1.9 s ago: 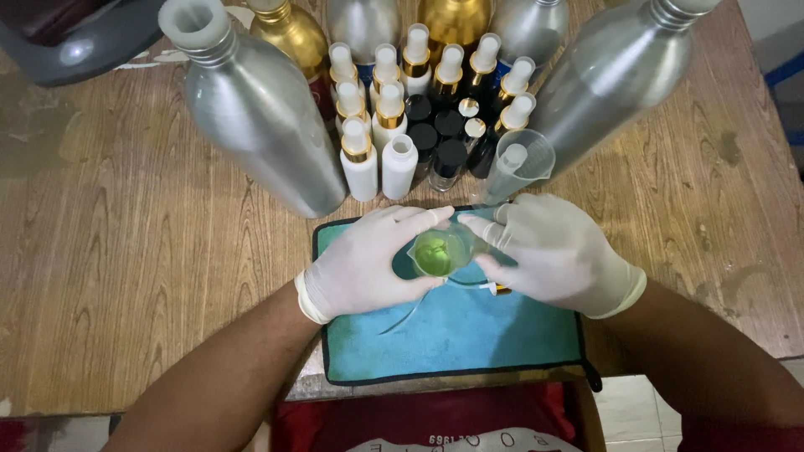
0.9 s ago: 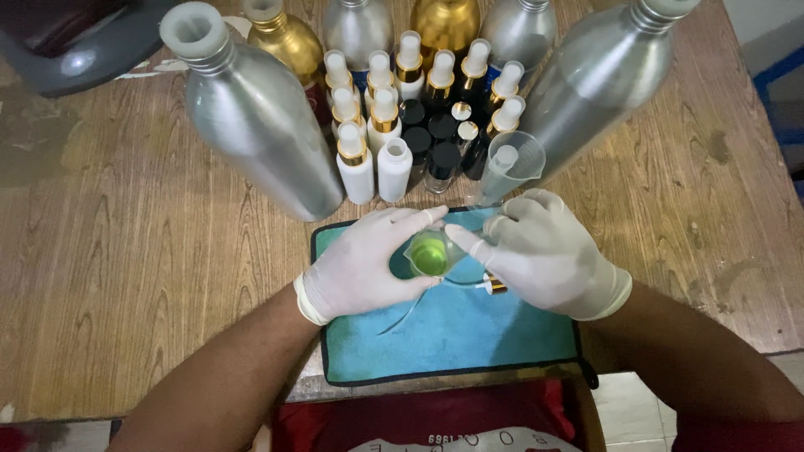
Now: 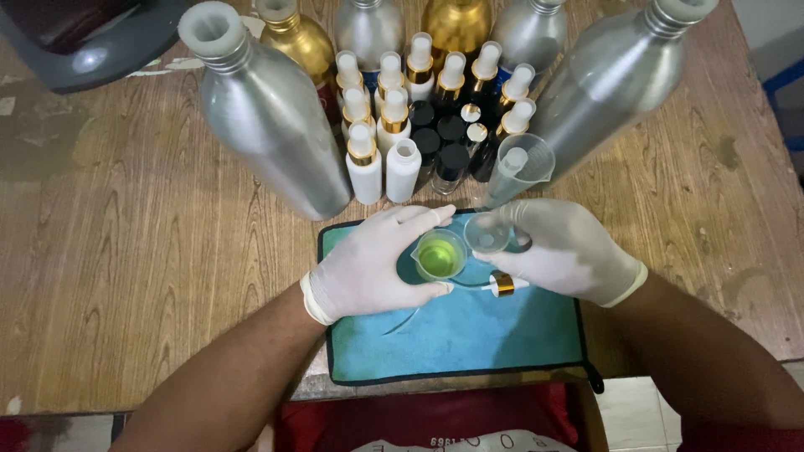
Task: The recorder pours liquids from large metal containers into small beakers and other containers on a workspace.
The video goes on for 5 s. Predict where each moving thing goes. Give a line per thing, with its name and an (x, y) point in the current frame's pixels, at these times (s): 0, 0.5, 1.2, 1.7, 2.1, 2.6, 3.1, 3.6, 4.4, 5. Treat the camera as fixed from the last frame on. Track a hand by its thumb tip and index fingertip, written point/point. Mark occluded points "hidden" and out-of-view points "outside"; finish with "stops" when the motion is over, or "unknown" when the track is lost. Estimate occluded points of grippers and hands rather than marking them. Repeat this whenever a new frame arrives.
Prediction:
large silver aluminium bottle: (276, 127) (276, 127) (276, 127) (276, 127) (269, 136) (232, 169) (348, 229) (343, 234) (348, 252) (355, 239)
white plastic bottle cap: (211, 29) (211, 29) (211, 29) (211, 29) (202, 48) (102, 99) (343, 197) (332, 197) (339, 220) (346, 201)
small clear measuring cup: (487, 234) (497, 235) (504, 237) stops
left hand: (443, 292)/(451, 210) (443, 289)/(452, 210) (433, 322)/(431, 239) (305, 176)/(144, 105) (330, 168)/(183, 91) (280, 208)/(189, 99) (363, 297)/(329, 171) (299, 288)/(260, 128) (304, 252)/(368, 205) (321, 238)/(377, 184)
right hand: (479, 260)/(477, 224) (483, 255)/(489, 235) (535, 307)/(566, 283) (591, 312)/(554, 239) (595, 234)/(581, 158) (565, 189)/(547, 135) (382, 305)/(350, 131) (359, 295)/(332, 169) (362, 312)/(333, 187) (371, 294)/(356, 190)

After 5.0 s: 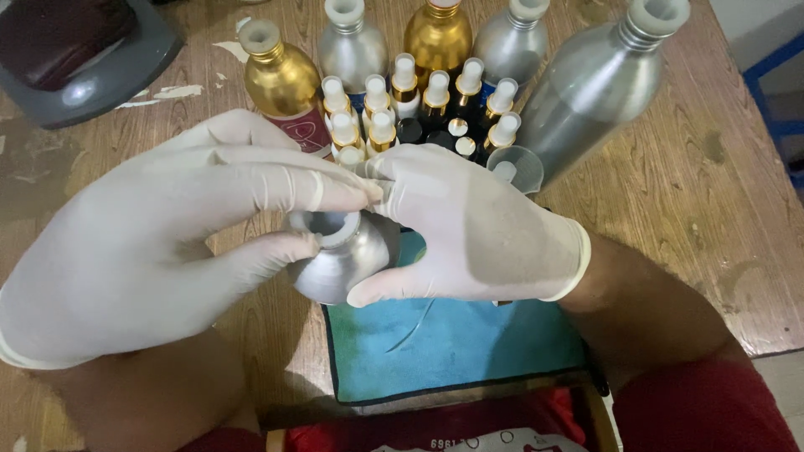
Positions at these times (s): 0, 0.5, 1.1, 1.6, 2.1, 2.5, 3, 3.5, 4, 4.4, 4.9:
large silver aluminium bottle: (343, 255) (341, 256) (340, 251) (343, 256) (342, 258) (339, 259) (339, 260) (338, 241) (338, 241) (338, 241) (348, 239)
white plastic bottle cap: (325, 223) (322, 225) (318, 228) (325, 222) (324, 225) (317, 230) (318, 208) (398, 229) (554, 270) (537, 247) (533, 244)
left hand: (309, 257)/(360, 201) (300, 256)/(350, 200) (344, 301)/(345, 164) (308, 268)/(339, 172) (302, 269)/(347, 182) (287, 270)/(354, 190) (330, 243)/(343, 157) (382, 260)/(407, 251) (367, 323)/(366, 220) (345, 346)/(254, 131) (357, 338)/(267, 185)
right hand: (362, 307)/(342, 206) (357, 310)/(331, 198) (360, 321)/(341, 206) (363, 317)/(339, 211) (363, 320)/(333, 209) (359, 320)/(324, 207) (357, 319)/(328, 213) (427, 303)/(393, 204) (568, 289)/(539, 259) (531, 244)/(549, 257) (505, 266)/(498, 226)

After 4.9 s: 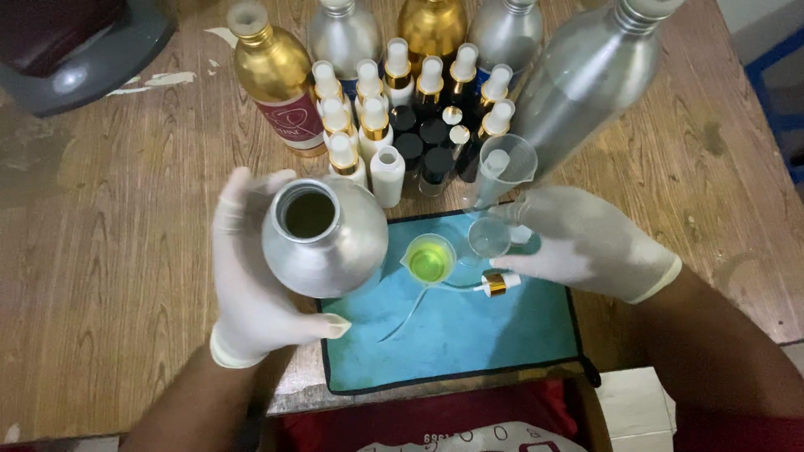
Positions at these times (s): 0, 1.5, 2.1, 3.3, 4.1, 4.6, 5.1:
large silver aluminium bottle: (327, 236) (375, 268) (385, 261) (386, 254) (385, 248) stops
small clear measuring cup: (489, 239) (504, 238) stops
left hand: (338, 336)/(245, 181) (394, 325)/(361, 191) (402, 318)/(390, 201) (390, 308)/(401, 197) (392, 303)/(404, 192) stops
right hand: (493, 261)/(486, 220) (487, 263)/(481, 238) (487, 270)/(484, 231) (490, 273)/(486, 240) stops

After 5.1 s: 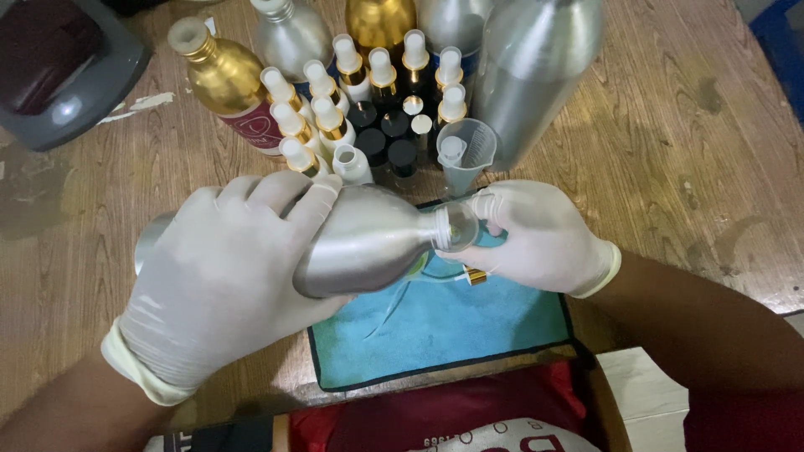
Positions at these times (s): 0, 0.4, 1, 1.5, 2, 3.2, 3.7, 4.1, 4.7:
large silver aluminium bottle: (310, 242) (310, 242) (309, 244) (324, 249) (302, 259) (278, 263) (280, 261) (278, 255) (279, 254)
small clear measuring cup: (457, 226) (457, 226) (459, 226) (454, 226) (423, 237) (434, 232) (443, 231) stops
left hand: (341, 293)/(329, 183) (342, 293)/(329, 184) (342, 295)/(329, 183) (351, 305)/(316, 184) (350, 311)/(286, 208) (318, 330)/(262, 205) (315, 332)/(262, 204) (315, 326)/(272, 202) (313, 327)/(274, 202)
right hand: (442, 257)/(438, 225) (442, 255)/(441, 223) (440, 255)/(439, 223) (445, 250)/(442, 219) (442, 250)/(425, 214) (434, 250)/(430, 217) (438, 251)/(437, 224) (477, 238)/(482, 206) (489, 217)/(502, 220)

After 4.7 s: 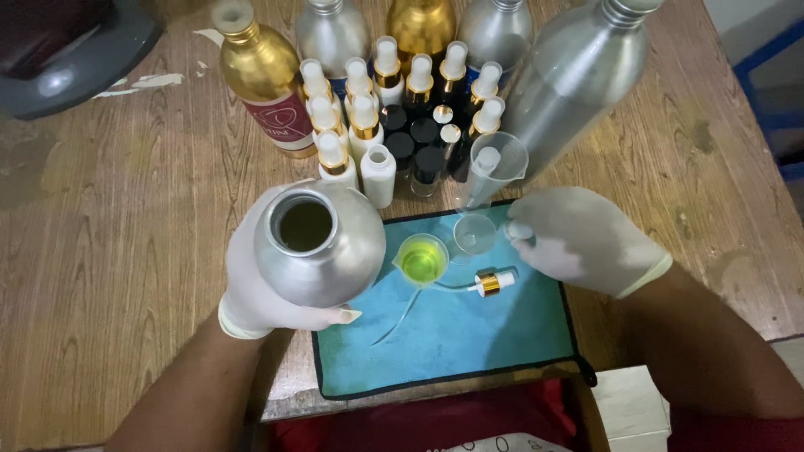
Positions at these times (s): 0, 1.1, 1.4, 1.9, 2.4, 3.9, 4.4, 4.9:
large silver aluminium bottle: (320, 242) (319, 242) (322, 242) (316, 291) (313, 310) (312, 287) (311, 276) (314, 265)
white plastic bottle cap: (519, 232) (565, 283) (556, 256) (349, 260) (319, 288) (299, 250) (304, 239) (297, 236)
left hand: (349, 319)/(319, 190) (348, 316)/(318, 189) (353, 319)/(321, 188) (362, 353)/(358, 239) (373, 309)/(365, 225) (339, 332)/(327, 242) (338, 334)/(326, 225) (342, 333)/(326, 203)
right hand: (514, 225)/(525, 229) (568, 301)/(540, 286) (553, 300)/(566, 264) (347, 312)/(269, 219) (329, 318)/(251, 291) (315, 293)/(235, 218) (326, 273)/(248, 196) (298, 282)/(240, 177)

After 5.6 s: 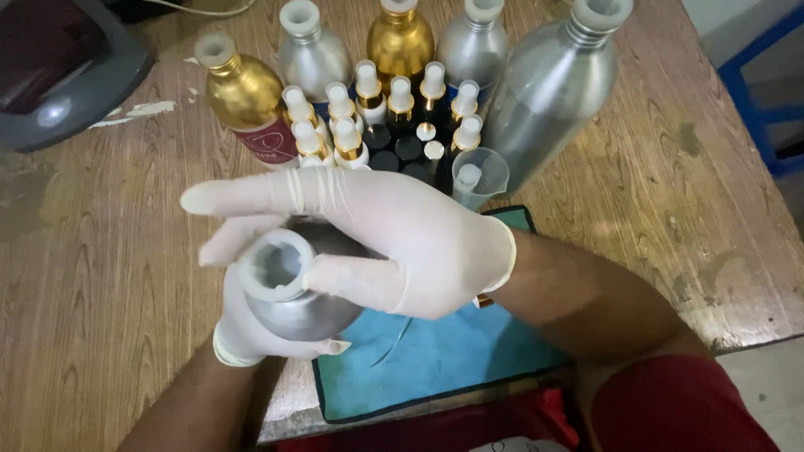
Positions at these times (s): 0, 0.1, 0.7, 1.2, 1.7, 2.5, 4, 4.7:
large silver aluminium bottle: (305, 282) (307, 283) (308, 284) (310, 283) (306, 293) (309, 282) (187, 164) (238, 168)
white plastic bottle cap: (278, 265) (281, 265) (285, 270) (288, 271) (284, 278) (282, 256) (78, 80) (164, 92)
left hand: (327, 353)/(317, 249) (335, 352)/(318, 239) (345, 356)/(310, 197) (336, 358)/(323, 243) (339, 357)/(327, 232) (338, 339)/(322, 235) (257, 193)/(154, 144) (292, 194)/(216, 154)
right hand: (299, 269)/(225, 198) (293, 288)/(223, 201) (287, 314)/(227, 204) (293, 304)/(228, 223) (301, 301)/(231, 259) (295, 289)/(256, 254) (556, 133)/(646, 28) (514, 155)/(565, 84)

